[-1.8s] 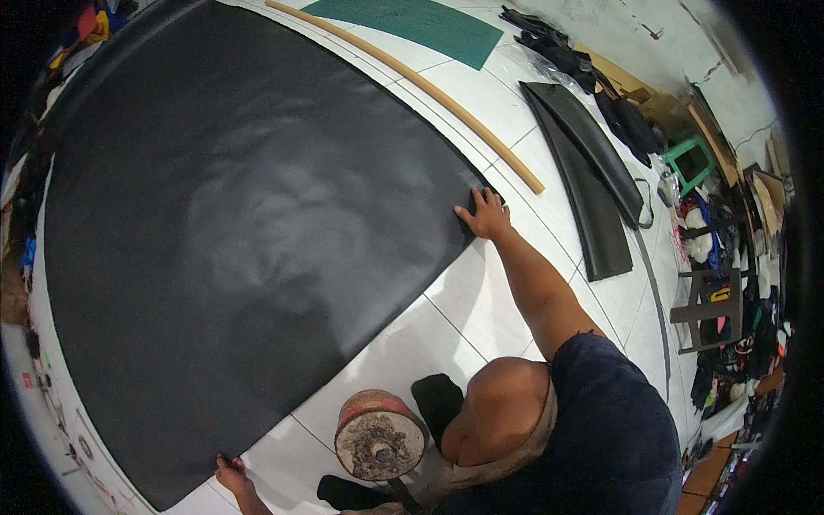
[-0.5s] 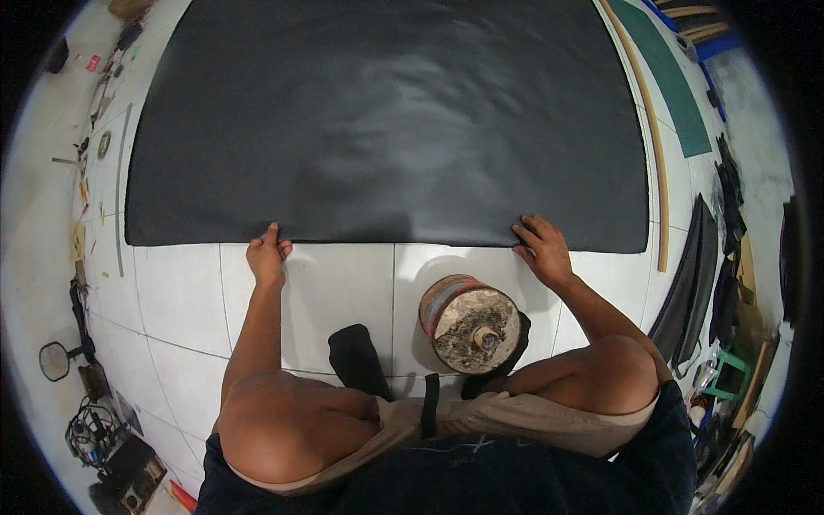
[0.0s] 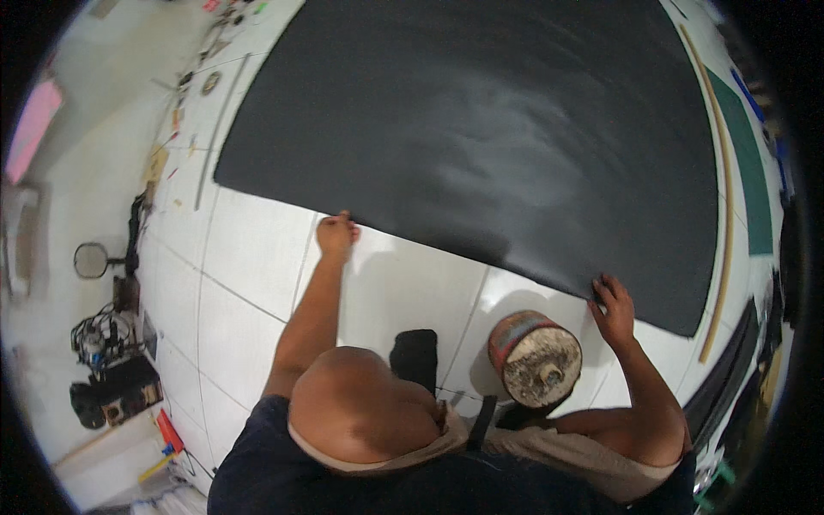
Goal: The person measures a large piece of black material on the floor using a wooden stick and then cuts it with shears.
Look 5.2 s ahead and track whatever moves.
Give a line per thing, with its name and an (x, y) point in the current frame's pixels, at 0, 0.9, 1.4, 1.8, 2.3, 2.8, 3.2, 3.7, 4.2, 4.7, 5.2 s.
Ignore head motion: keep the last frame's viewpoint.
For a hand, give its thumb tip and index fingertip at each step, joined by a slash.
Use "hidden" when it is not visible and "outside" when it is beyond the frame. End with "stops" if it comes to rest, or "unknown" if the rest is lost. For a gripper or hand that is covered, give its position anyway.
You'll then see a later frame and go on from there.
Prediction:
rusty round tin can weight: (534, 358) (537, 358) (583, 285) (584, 249) (587, 242) stops
large black leather sheet: (489, 142) outside stops
left hand: (344, 211)/(347, 218) (427, 243)/(426, 219) (420, 237)/(416, 215) (399, 249)/(396, 228) (476, 215)/(461, 198) (599, 382)/(588, 348) (764, 344)/(738, 295) (771, 230)/(751, 228) unknown
right hand: (596, 304)/(598, 284) (542, 388)/(558, 374) (585, 305)/(601, 297) (584, 263)/(596, 258) (588, 295)/(586, 246) unknown

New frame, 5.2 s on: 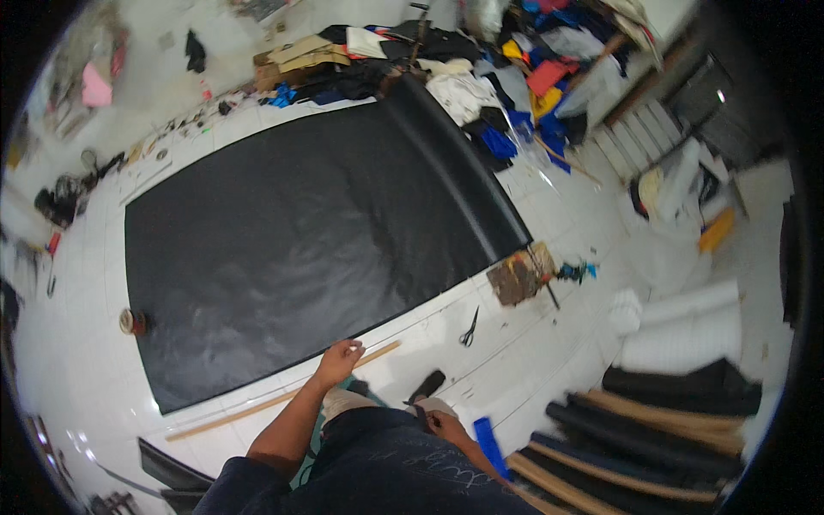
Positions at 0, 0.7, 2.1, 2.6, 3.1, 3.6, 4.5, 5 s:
long tan stick: (277, 400) (277, 400) (306, 391) (317, 335) (311, 300) (348, 228) (296, 328) (320, 377)
left hand: (363, 350)/(358, 347) (455, 413)/(453, 421) (313, 378)/(304, 393) (324, 334)/(318, 337) unknown
right hand: (426, 423)/(427, 413) (509, 393)/(507, 398) (395, 326)/(387, 318) (385, 322)/(376, 312) (381, 287)/(373, 278) (413, 266)/(412, 257) (392, 314)/(383, 304) (397, 319)/(390, 309)

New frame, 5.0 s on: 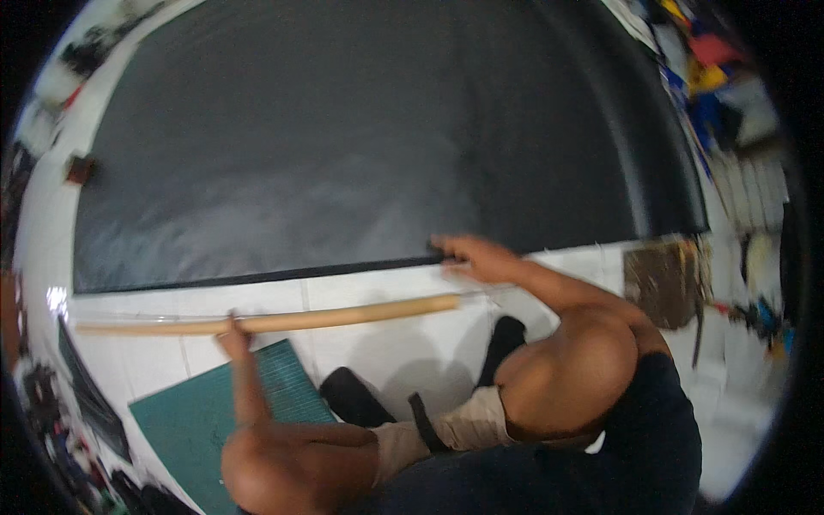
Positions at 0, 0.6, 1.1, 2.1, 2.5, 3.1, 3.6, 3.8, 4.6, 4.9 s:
long tan stick: (264, 323) (245, 317) stops
black-handled shears: hidden (582, 330) (574, 338) (511, 297) (481, 299) (480, 287) (477, 261) (474, 244) (474, 185) (475, 176)
left hand: (237, 309)/(241, 316) (291, 261)/(293, 233) (466, 282)/(468, 256) (468, 264)/(468, 253) (467, 267)/(469, 254) (460, 277)/(470, 256) (459, 286)/(467, 258) (459, 288)/(464, 262) stops
right hand: (455, 271)/(445, 243) (556, 343)/(568, 340) (542, 369)/(549, 374) (518, 326)/(513, 335) (476, 319)/(480, 333) (473, 312)/(480, 328) (469, 285)/(473, 300) (468, 262)/(472, 281) (467, 195)/(472, 222) (468, 185)/(472, 212)

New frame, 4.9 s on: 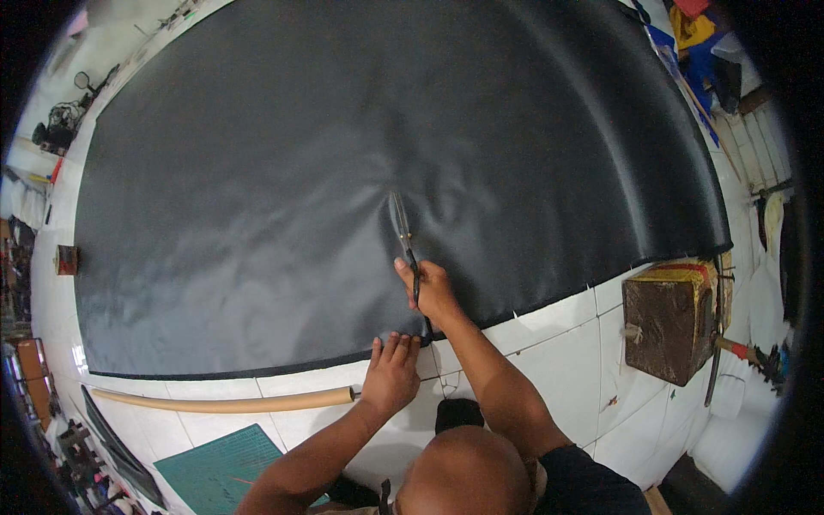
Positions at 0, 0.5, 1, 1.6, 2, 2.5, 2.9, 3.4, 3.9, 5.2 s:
black-handled shears: (406, 242) (384, 161) (374, 109) (367, 89) (367, 88) (371, 97) (364, 71) (347, 26) (348, 18) outside
left hand: (412, 372)/(414, 339) (415, 380)/(416, 346) (416, 383)/(418, 349) (417, 343)/(405, 314) (384, 162)/(348, 131) (389, 178)/(353, 147) (393, 186)/(357, 158) (392, 190)/(355, 160) (359, 128)/(337, 121) (332, 43)/(310, 35)
right hand: (396, 259)/(409, 286) (373, 174)/(388, 200) (362, 116)/(375, 141) (355, 97)/(367, 118) (358, 98)/(367, 119) (365, 112)/(375, 129) (356, 81)/(368, 99) (338, 31)/(349, 46) (338, 23)/(349, 38) (336, 1)/(344, 13)

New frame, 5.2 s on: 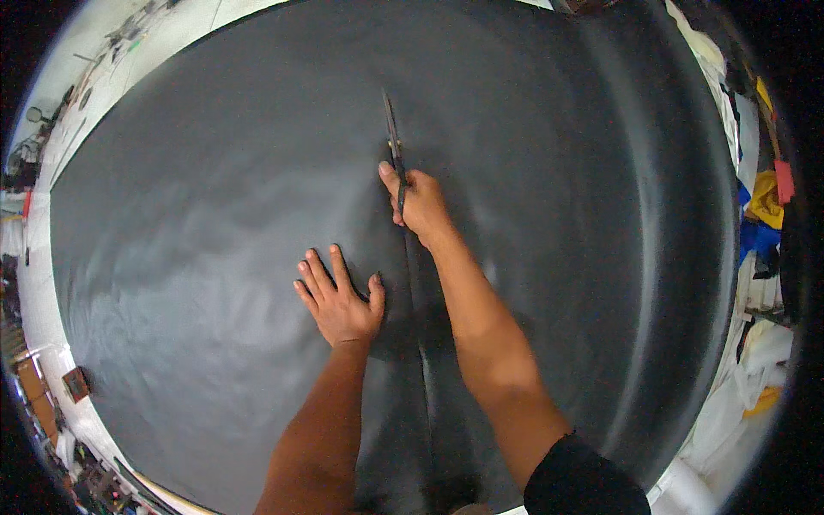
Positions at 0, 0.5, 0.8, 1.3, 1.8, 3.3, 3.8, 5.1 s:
black-handled shears: (394, 145) (383, 69) (375, 40) outside (370, 8) (533, 401) (524, 409) outside
left hand: (372, 277)/(332, 248) (376, 283)/(336, 253) (379, 291)/(339, 262) (385, 298)/(344, 268) (382, 289)/(340, 259) (391, 272)/(348, 243) (297, 342)/(259, 304) outside
right hand: (383, 162)/(395, 192) (369, 87)/(384, 116) (367, 59)/(380, 88) (359, 20)/(374, 43) (367, 21)/(378, 54) (509, 412)/(536, 405) (493, 402)/(524, 398) (483, 514)/(486, 506)

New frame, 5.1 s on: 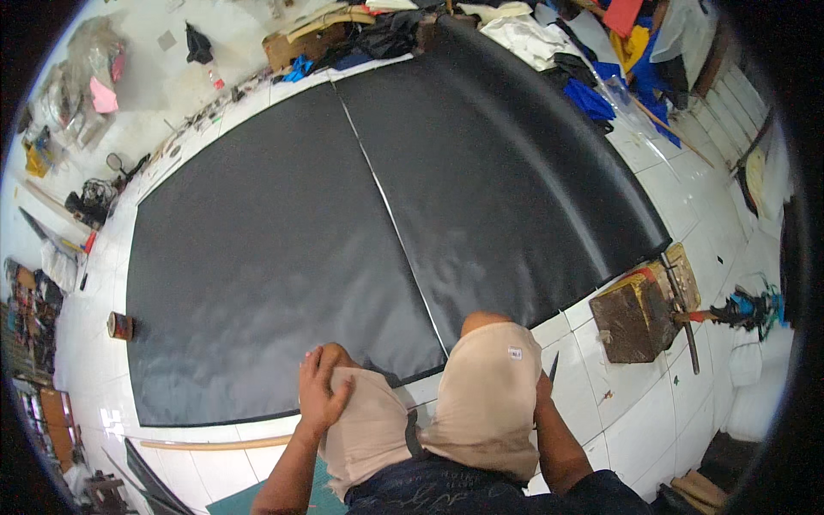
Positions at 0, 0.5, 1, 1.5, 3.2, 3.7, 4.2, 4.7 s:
black-handled shears: (552, 371) (548, 384) (544, 397) stops
black leather length on a roll: (502, 187) (482, 172) (567, 147) outside (296, 36) (127, 159) (47, 200) (28, 220)
left hand: (343, 376)/(328, 354) (355, 441)/(340, 418) outside/(367, 513) (379, 158)/(361, 181) (94, 413)/(103, 420) (118, 477)/(121, 481) (58, 360)/(62, 362) (69, 338)/(72, 341)
right hand: (523, 379)/(524, 372) (478, 316)/(479, 311) (588, 133)/(606, 173) (608, 121)/(609, 141) (378, 163)/(405, 158) (146, 249)/(153, 248) (77, 277)/(83, 279) (59, 306)/(59, 306)

